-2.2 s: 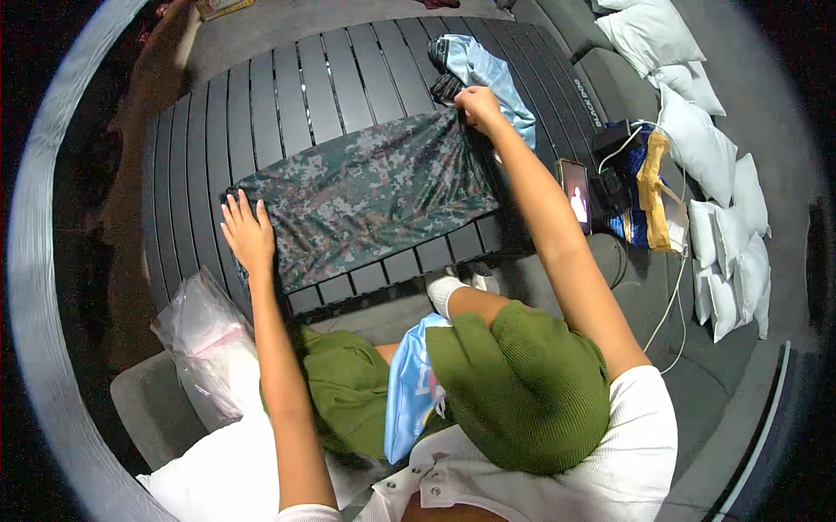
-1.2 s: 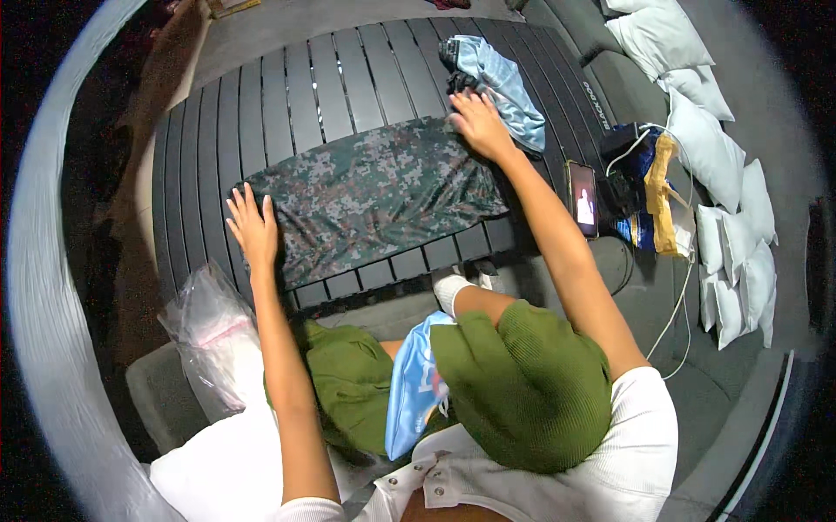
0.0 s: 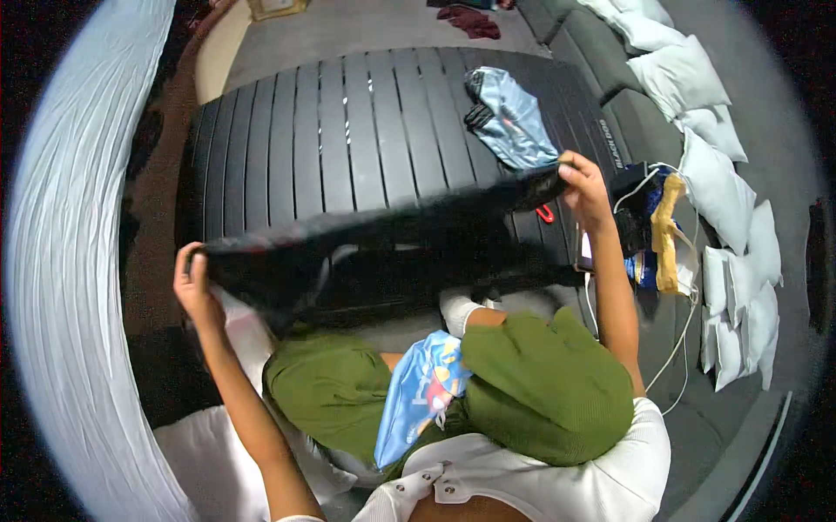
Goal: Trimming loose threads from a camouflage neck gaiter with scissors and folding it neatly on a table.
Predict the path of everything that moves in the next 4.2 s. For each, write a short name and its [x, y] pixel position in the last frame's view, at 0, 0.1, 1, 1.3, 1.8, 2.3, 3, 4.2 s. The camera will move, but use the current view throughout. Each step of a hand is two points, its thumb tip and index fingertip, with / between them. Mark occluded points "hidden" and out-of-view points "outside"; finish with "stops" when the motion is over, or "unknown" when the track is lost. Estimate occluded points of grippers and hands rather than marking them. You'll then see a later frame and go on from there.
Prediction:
camouflage neck gaiter: [385, 238] [379, 225] [381, 230] [371, 219] [374, 174] [359, 112] [363, 143] [382, 220]
left hand: [201, 251]/[205, 246] [191, 234]/[201, 233] [247, 219]/[247, 227] [221, 216]/[224, 223] [235, 160]/[242, 168] [190, 153]/[200, 157] [207, 136]/[214, 135] [261, 288]/[262, 285]
right hand: [555, 173]/[551, 169] [554, 152]/[548, 153] [518, 152]/[514, 155] [537, 136]/[532, 141] [507, 89]/[503, 95] [546, 70]/[535, 73] [507, 55]/[500, 60] [537, 227]/[534, 227]

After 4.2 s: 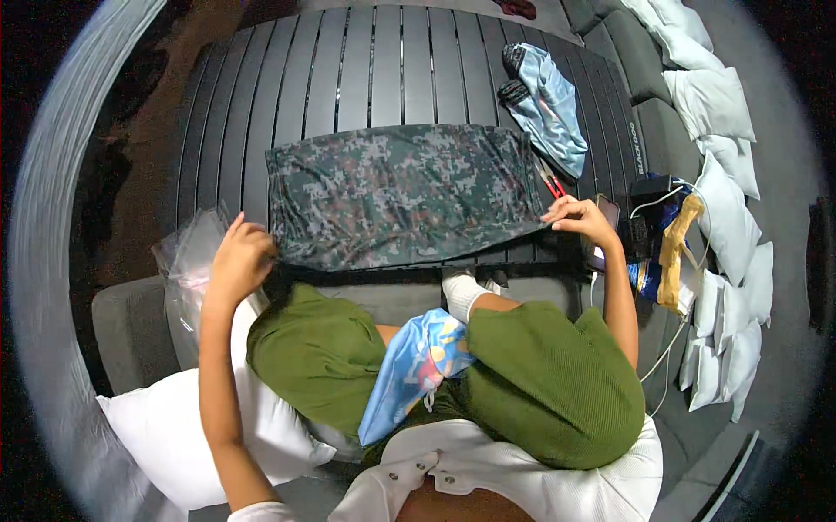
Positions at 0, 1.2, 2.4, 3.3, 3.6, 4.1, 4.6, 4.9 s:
camouflage neck gaiter: [402, 196] [394, 171] [392, 171] [381, 174] [394, 172] [398, 171] [405, 169] [408, 170]
left hand: [265, 256]/[267, 254] [254, 168]/[247, 169] [330, 179]/[323, 152] [269, 167]/[267, 161] [294, 167]/[295, 152] [325, 178]/[310, 150] [322, 166]/[307, 145] [354, 155]/[363, 145]
right hand: [555, 224]/[552, 222] [522, 131]/[529, 133] [456, 177]/[462, 140] unknown

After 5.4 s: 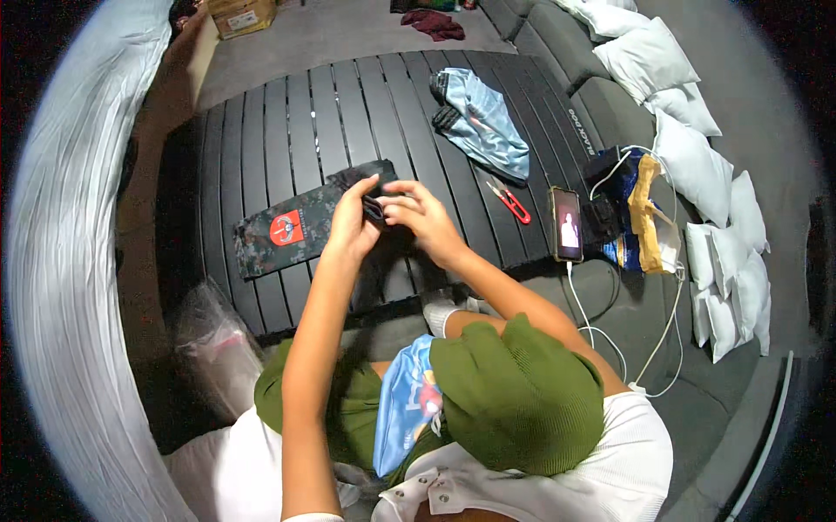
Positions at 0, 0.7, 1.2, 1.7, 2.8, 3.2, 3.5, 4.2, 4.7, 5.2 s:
camouflage neck gaiter: [329, 211] [352, 128] [359, 218] [360, 218] [359, 218] [365, 217] [364, 217] [365, 218] [365, 215] [320, 232]
left hand: [368, 173]/[376, 178] [235, 114]/[278, 93] [248, 255]/[260, 243] [237, 244]/[238, 244] [245, 236]/[238, 235] [289, 230]/[268, 214] [290, 229]/[267, 213] [267, 230]/[251, 211] [355, 218]/[354, 202] [348, 205]/[362, 208]
right hand: [394, 209]/[389, 194] [537, 127]/[476, 104] [476, 181]/[452, 172] [493, 186]/[496, 173] [464, 159]/[480, 164] [461, 154]/[472, 161] [467, 151]/[477, 156] [460, 180]/[471, 156] [458, 177]/[478, 176] [373, 236]/[371, 209]

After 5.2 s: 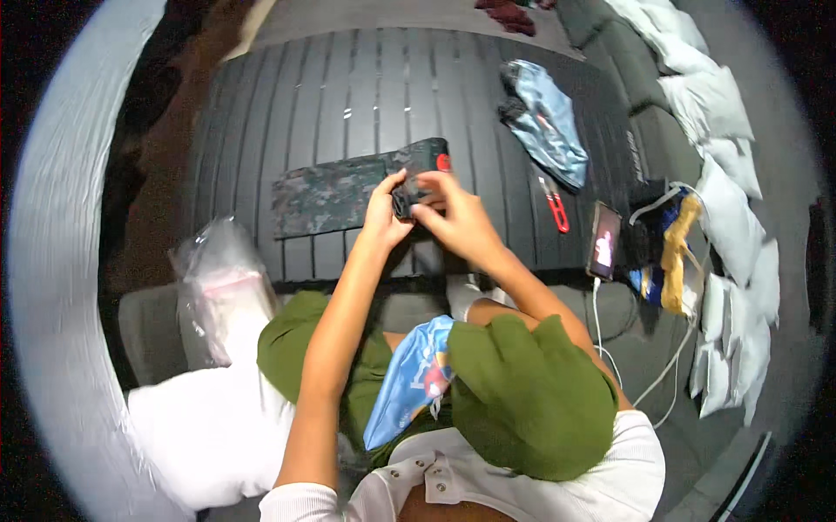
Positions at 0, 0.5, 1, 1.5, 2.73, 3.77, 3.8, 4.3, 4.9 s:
camouflage neck gaiter: [363, 191] [336, 199] [345, 192] [337, 194] [337, 194] [370, 214] [370, 214] [375, 218] [378, 221]
left hand: [396, 171]/[410, 176] [291, 200]/[296, 201] [286, 180]/[292, 177] [282, 182]/[270, 171] [329, 188]/[318, 167] [350, 192]/[348, 167] [352, 192]/[351, 167] [360, 194]/[363, 173] [346, 174]/[337, 161]
right hand: [419, 207]/[422, 180] [447, 206]/[444, 190] [453, 208]/[450, 194] [372, 215]/[363, 181] [378, 197]/[367, 166] [419, 290]/[394, 254] [419, 289]/[396, 255] [418, 289]/[391, 262] [414, 295]/[394, 262]

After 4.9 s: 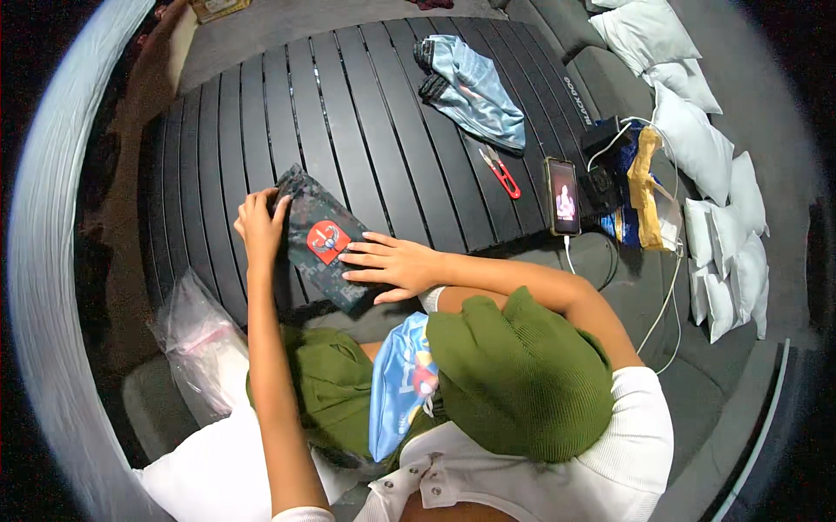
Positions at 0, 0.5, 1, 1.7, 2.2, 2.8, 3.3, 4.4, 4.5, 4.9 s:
camouflage neck gaiter: [324, 239] [327, 239] [327, 234] [324, 233] [318, 229] [312, 232] [312, 230] stops
left hand: [282, 200]/[272, 191] [296, 209]/[283, 188] [294, 198]/[287, 183] [295, 191]/[286, 183] [283, 186]/[278, 173] [320, 208]/[312, 180] [360, 316]/[352, 265] [280, 220]/[284, 229] [278, 218]/[285, 227] [273, 217]/[258, 212]
right hand: [378, 303]/[348, 276] [378, 299]/[348, 271] [377, 297]/[349, 268] [378, 297]/[351, 269] [378, 296]/[353, 269] [380, 288]/[355, 269] [399, 280]/[369, 253] [319, 187]/[324, 193] [324, 184]/[327, 188] [331, 179]/[335, 165]

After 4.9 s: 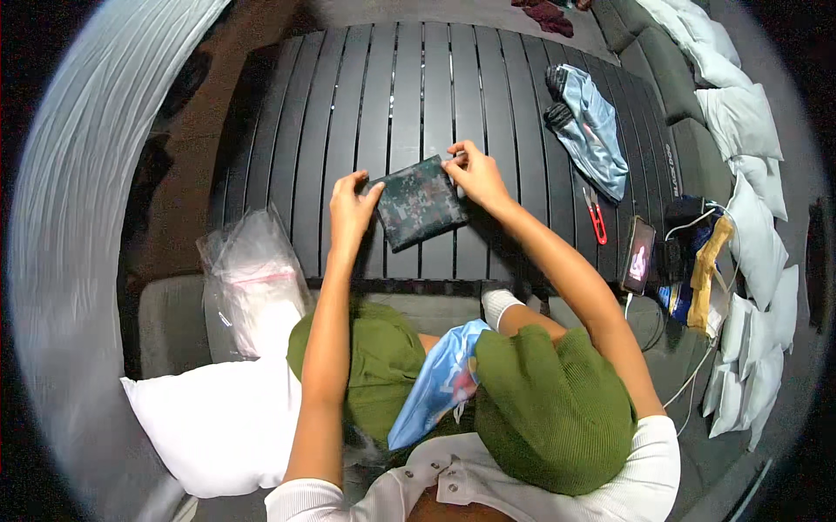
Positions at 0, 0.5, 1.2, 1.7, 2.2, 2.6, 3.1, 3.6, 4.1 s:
camouflage neck gaiter: [419, 204] [425, 220] [470, 170] [481, 197] [480, 197] [483, 197] [493, 192] [485, 197] [485, 197]
left hand: [376, 183]/[360, 173] [400, 196]/[391, 187] [450, 206]/[467, 193] [454, 236]/[461, 220] [451, 231]/[450, 223] [457, 219]/[459, 198] [407, 197]/[390, 162] [261, 261]/[264, 258] [270, 270]/[261, 258]
right hand: [443, 167]/[450, 156] [441, 188]/[438, 177] [512, 189]/[511, 174] [520, 228]/[520, 211] [515, 230]/[515, 221] [510, 240]/[505, 222] [515, 238]/[510, 218] [334, 261]/[303, 259] [319, 330]/[281, 317]

